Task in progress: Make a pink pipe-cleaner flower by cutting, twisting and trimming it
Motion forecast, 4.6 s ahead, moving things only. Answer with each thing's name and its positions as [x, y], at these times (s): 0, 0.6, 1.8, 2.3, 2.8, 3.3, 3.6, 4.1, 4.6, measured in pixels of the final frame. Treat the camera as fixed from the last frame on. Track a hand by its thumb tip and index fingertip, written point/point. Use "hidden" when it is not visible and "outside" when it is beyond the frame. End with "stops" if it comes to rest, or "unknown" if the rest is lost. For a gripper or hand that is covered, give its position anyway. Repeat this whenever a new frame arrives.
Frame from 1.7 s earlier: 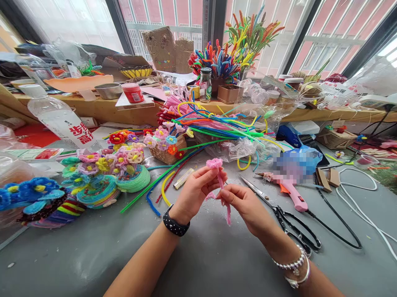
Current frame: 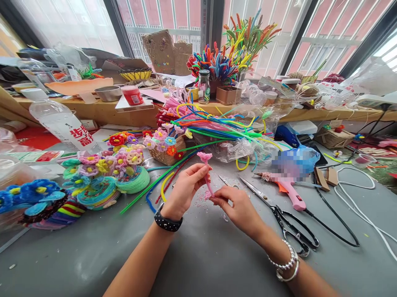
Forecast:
pink pipe-cleaner flower: [205, 159] hidden [209, 166] [221, 192] [225, 192] [216, 185] [218, 185] [216, 182] [214, 181]
yellow pipe cleaner: [163, 185] [170, 206] [190, 221] [185, 234] [193, 235] [200, 231] [207, 230] [202, 232] [197, 231]
left hand: [209, 167]/[210, 170] [169, 175]/[163, 171] [216, 189]/[206, 189] [211, 185]/[212, 191] [214, 186]/[214, 194] [218, 185]/[222, 185] [216, 185]/[217, 192] [222, 186]/[220, 191] [221, 188]/[220, 191]
right hand: [213, 198]/[211, 203] [217, 194]/[215, 200] [224, 188]/[220, 185] [223, 192]/[222, 199] [223, 188]/[221, 191] [226, 185]/[223, 189] [228, 182]/[225, 186] [225, 186]/[226, 192] [228, 185]/[230, 193]

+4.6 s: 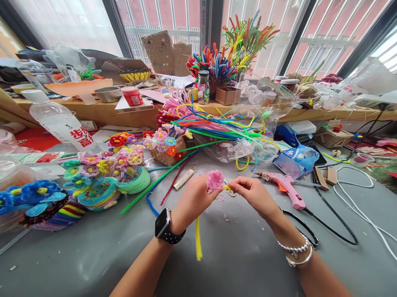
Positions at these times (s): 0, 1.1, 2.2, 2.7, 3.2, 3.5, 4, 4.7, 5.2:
pink pipe-cleaner flower: [215, 181] [212, 175] [210, 173] [200, 168] [199, 167] [192, 164] [183, 161] [191, 164] [196, 167]
yellow pipe cleaner: [198, 231] [216, 229] [228, 229] [196, 206] [194, 208] [196, 203] [190, 197] [182, 193] [185, 191]
small silver scissors: [224, 180] [224, 180] [224, 180] [229, 187] [232, 189] [231, 179] [234, 172] [226, 193] [232, 198]
left hand: [222, 188]/[221, 191] [226, 189]/[224, 198] [235, 193]/[213, 193] [206, 177]/[205, 182] [206, 178]/[206, 180] [210, 177]/[199, 182] [214, 176]/[194, 177] [213, 178]/[203, 179] [217, 183]/[202, 183]
right hand: [228, 184]/[230, 193] [230, 178]/[231, 185] [236, 176]/[237, 188] [236, 192]/[237, 192] [242, 198]/[242, 203] [235, 188]/[237, 191] [229, 183]/[232, 186] [219, 208]/[227, 206] [230, 215]/[245, 214]

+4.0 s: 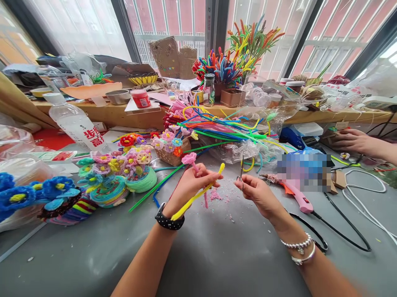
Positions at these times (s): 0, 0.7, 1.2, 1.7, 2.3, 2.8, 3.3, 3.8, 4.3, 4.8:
pink pipe-cleaner flower: [190, 160] [198, 163] [203, 166] [204, 166] [200, 165] [206, 167] [203, 167] [200, 164] [212, 171] [206, 169]
yellow pipe cleaner: [197, 196] [189, 191] [193, 189] [191, 189] [192, 189] [196, 196] [199, 191] [200, 192] [206, 213] [198, 208]
small silver scissors: [241, 172] [232, 192] [240, 196] [238, 195] [234, 193] [235, 204] [231, 196] stops
left hand: [221, 175]/[201, 176] [220, 178]/[210, 178] [224, 182]/[209, 182] [223, 185]/[208, 183] [222, 183]/[206, 182] [227, 193]/[208, 186] [222, 188]/[206, 184] [222, 183]/[206, 181] [224, 185]/[220, 192] [222, 186]/[216, 192]
right hand: [235, 183]/[238, 186] [225, 207]/[233, 205] [238, 214]/[252, 214] [233, 213]/[253, 210] [229, 208]/[253, 207] [231, 224]/[245, 219] [227, 206]/[245, 212] [225, 201]/[243, 207] [231, 206]/[242, 211] [229, 205]/[245, 211]

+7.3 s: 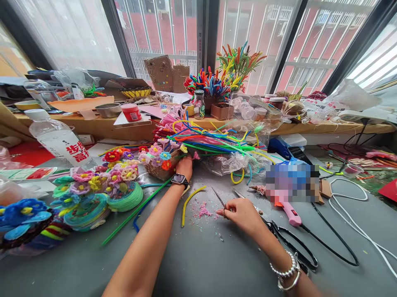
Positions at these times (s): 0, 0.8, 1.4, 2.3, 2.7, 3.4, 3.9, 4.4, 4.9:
pink pipe-cleaner flower: [196, 155] [185, 153] [184, 155] [188, 163] [185, 163] [179, 160] [180, 162] [199, 177] [206, 182]
small silver scissors: [221, 200] [223, 199] [229, 199] [226, 201] [225, 201] [222, 200] [219, 200] [221, 201] [224, 201]
long green pipe cleaner: [140, 208] [140, 208] [140, 208] [140, 208] [140, 208] [140, 208] [116, 238] [126, 230] [126, 230]
long blue pipe cleaner: [135, 220] [135, 220] [135, 220] [135, 220] [135, 220] [135, 220] [109, 250] [117, 242] [117, 242]
left hand: [186, 163]/[189, 160] [182, 162]/[184, 163] [182, 166]/[183, 167] [185, 170]/[182, 172] [183, 171]/[180, 173] [178, 168]/[176, 172] [201, 176]/[186, 178] [220, 193]/[203, 196] [221, 195]/[215, 202]
right hand: [220, 210]/[227, 221] [223, 205]/[228, 216] [228, 205]/[230, 211] [232, 206]/[231, 208] [232, 205]/[231, 207] [231, 204]/[230, 204] [224, 198]/[224, 202] [223, 197]/[220, 198] [226, 197]/[223, 198]

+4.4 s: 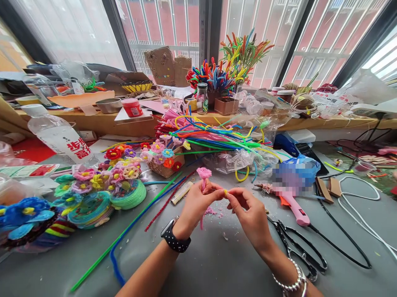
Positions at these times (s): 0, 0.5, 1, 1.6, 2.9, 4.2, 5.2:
pink pipe-cleaner flower: [204, 175] [211, 180] [213, 180] [214, 182] [205, 177] [228, 189] [223, 181]
small yellow pipe-cleaner piece: [226, 192] [229, 192] [229, 194] hidden hidden [239, 186] [241, 188]
left hand: [226, 192]/[208, 195] [227, 194]/[221, 201] [227, 194]/[226, 197] [225, 195]/[225, 200] [228, 193]/[220, 196] [226, 192]/[231, 201] [229, 193]/[229, 195]
right hand: [229, 196]/[226, 196] [232, 196]/[228, 196] [233, 198]/[229, 198] [230, 199]/[224, 199] [229, 198]/[222, 194] [246, 187]/[243, 187] [248, 187]/[244, 188]

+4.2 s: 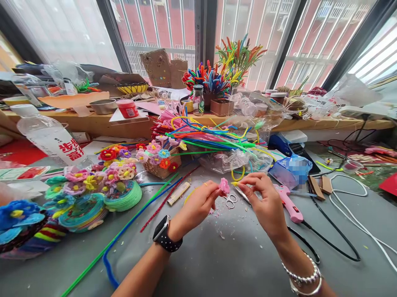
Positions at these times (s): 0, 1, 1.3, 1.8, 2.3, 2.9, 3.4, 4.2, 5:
pink pipe-cleaner flower: [224, 187] [219, 179] [221, 184] [205, 185] [210, 182] [207, 179] [206, 180] [199, 179] [192, 178]
small yellow pipe-cleaner piece: [234, 183] [237, 185] [229, 191] [231, 188] [226, 192] hidden hidden hidden hidden
pink glue gun: [286, 199] [286, 199] [286, 199] [286, 199] [286, 199] [286, 199] hidden hidden [294, 139]
left hand: [222, 189]/[227, 199] [225, 190]/[225, 193] [230, 195]/[218, 205] [207, 198]/[202, 200] [217, 194]/[210, 201] [215, 191]/[208, 196] [210, 189]/[201, 196] [200, 186]/[194, 192] [190, 186]/[188, 189]
right hand: [241, 184]/[239, 184] [243, 184]/[239, 185] [234, 189]/[232, 191] [236, 186]/[233, 189] [229, 189]/[228, 194] [256, 182]/[257, 186] unknown

